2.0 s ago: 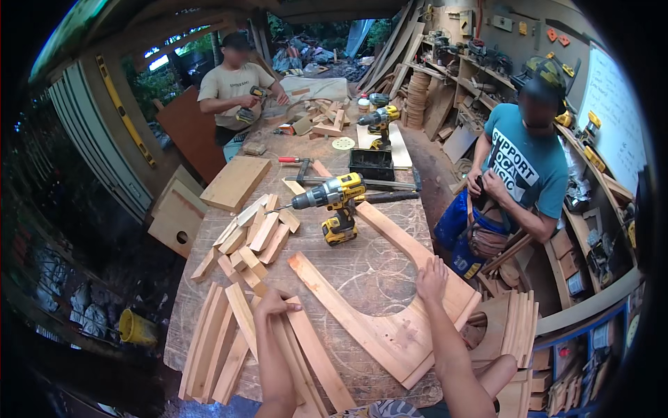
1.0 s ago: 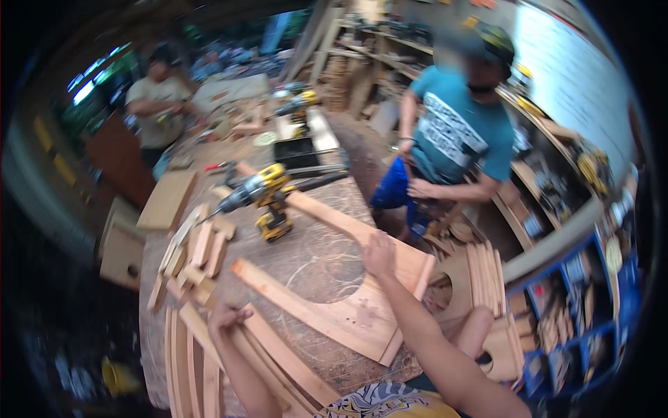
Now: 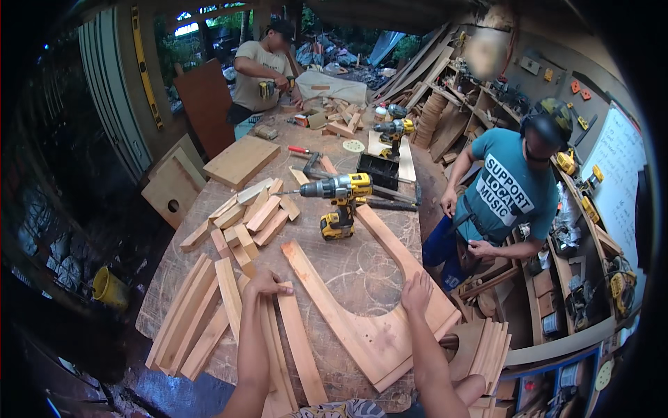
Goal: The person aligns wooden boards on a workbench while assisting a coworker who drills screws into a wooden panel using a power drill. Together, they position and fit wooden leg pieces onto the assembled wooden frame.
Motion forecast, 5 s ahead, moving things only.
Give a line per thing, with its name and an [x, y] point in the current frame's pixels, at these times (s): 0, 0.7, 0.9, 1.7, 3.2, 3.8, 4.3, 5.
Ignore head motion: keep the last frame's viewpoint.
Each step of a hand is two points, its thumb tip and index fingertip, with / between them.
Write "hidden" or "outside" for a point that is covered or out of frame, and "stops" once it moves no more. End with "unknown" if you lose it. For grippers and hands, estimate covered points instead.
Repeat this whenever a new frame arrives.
left hand: [291, 291]/[278, 284] [296, 277]/[278, 284] [294, 276]/[278, 283] [291, 280]/[275, 285] [288, 275]/[276, 280] [293, 282]/[280, 288] stops
right hand: [410, 279]/[419, 270] [411, 279]/[421, 269] [407, 277]/[421, 267] [396, 295]/[413, 281] unknown

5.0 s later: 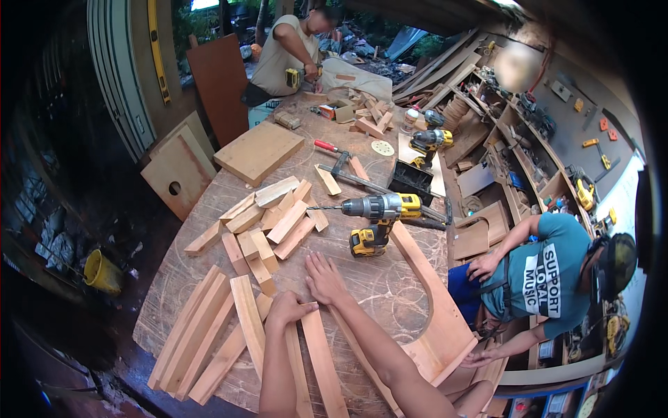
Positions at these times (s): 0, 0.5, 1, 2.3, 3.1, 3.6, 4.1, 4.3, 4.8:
U-shaped wooden panel: [433, 336] [435, 346] [452, 344] [506, 342] hidden hidden hidden hidden hidden
left hand: [317, 306]/[304, 303] [314, 303]/[300, 302] [312, 303]/[300, 302] [310, 299]/[297, 298] [311, 308]/[298, 301] [305, 292]/[294, 295] [307, 308]/[298, 299] stops
right hand: [306, 275]/[309, 253] [320, 291]/[320, 269] [338, 308]/[336, 287] [372, 390]/[369, 395] [375, 385]/[370, 389] stops

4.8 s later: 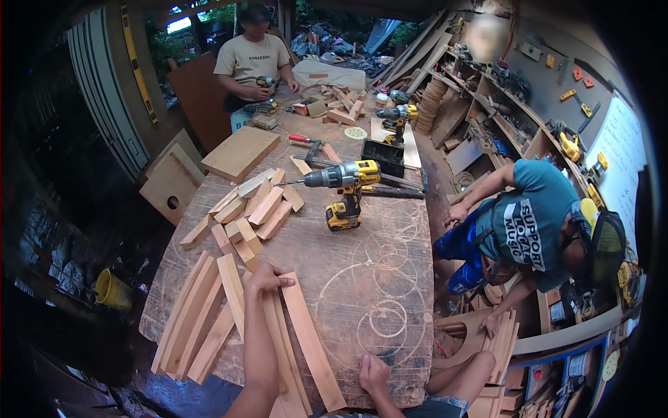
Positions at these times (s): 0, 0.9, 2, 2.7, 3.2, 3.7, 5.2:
U-shaped wooden panel: hidden [491, 287] [491, 287] [491, 287] [491, 287] [422, 257] [422, 253]
right hand: [367, 354]/[364, 361] [368, 355]/[364, 360] [363, 355]/[363, 361] [428, 353]/[424, 354] [409, 345]/[409, 349] [414, 304]/[430, 294] [429, 277]/[453, 273]

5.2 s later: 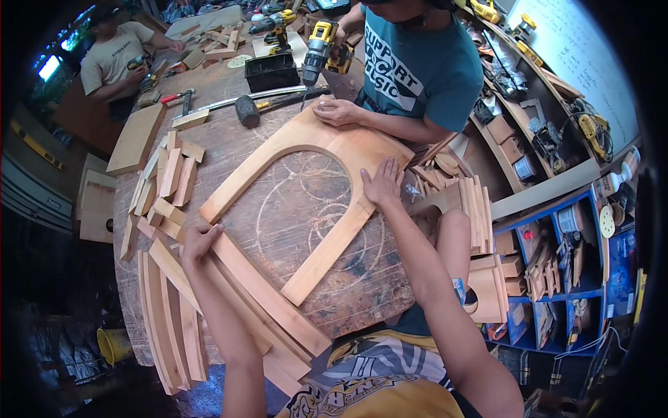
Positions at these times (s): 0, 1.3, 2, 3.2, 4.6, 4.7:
U-shaped wooden panel: [344, 146] [318, 143] [306, 145] stops
left hand: [222, 224]/[218, 231] [222, 228]/[217, 230] [225, 223]/[215, 230] [227, 234]/[217, 233] [241, 245]/[226, 234] [241, 245]/[226, 234]
right hand: [363, 168]/[388, 155] [348, 187]/[379, 160] stops

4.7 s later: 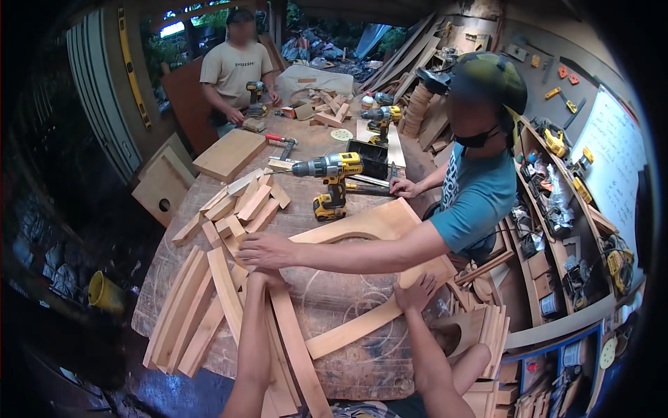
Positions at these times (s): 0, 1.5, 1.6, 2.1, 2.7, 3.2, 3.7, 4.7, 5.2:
left hand: [289, 290]/[279, 275] [292, 281]/[280, 264] [291, 283]/[281, 264] [287, 277]/[280, 268] [278, 271]/[274, 269] [283, 278]/[270, 274] stops
right hand: [396, 282]/[427, 270] [386, 285]/[414, 270] [384, 288]/[409, 272] [350, 300]/[353, 296] [351, 301]/[354, 298] [350, 307]/[353, 303] stops

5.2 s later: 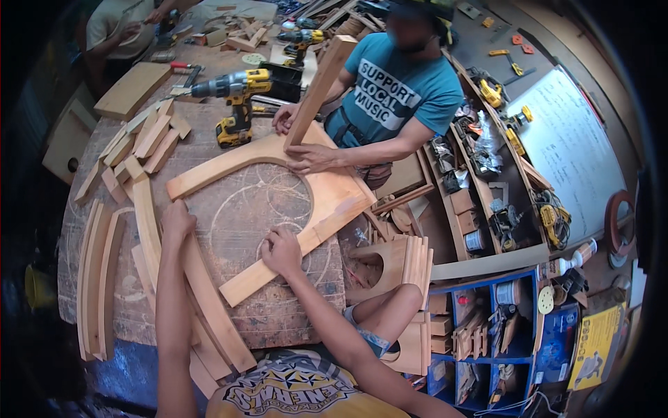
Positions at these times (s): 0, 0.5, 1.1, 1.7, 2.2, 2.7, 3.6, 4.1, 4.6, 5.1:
right hand: [269, 239]/[270, 237] [270, 238]/[271, 235] [271, 238]/[271, 235] [270, 238]/[271, 236] [267, 244]/[270, 242] [264, 242]/[265, 238] [277, 187]/[276, 179] [273, 193]/[268, 191] [261, 188]/[259, 188] [273, 173]/[272, 171]

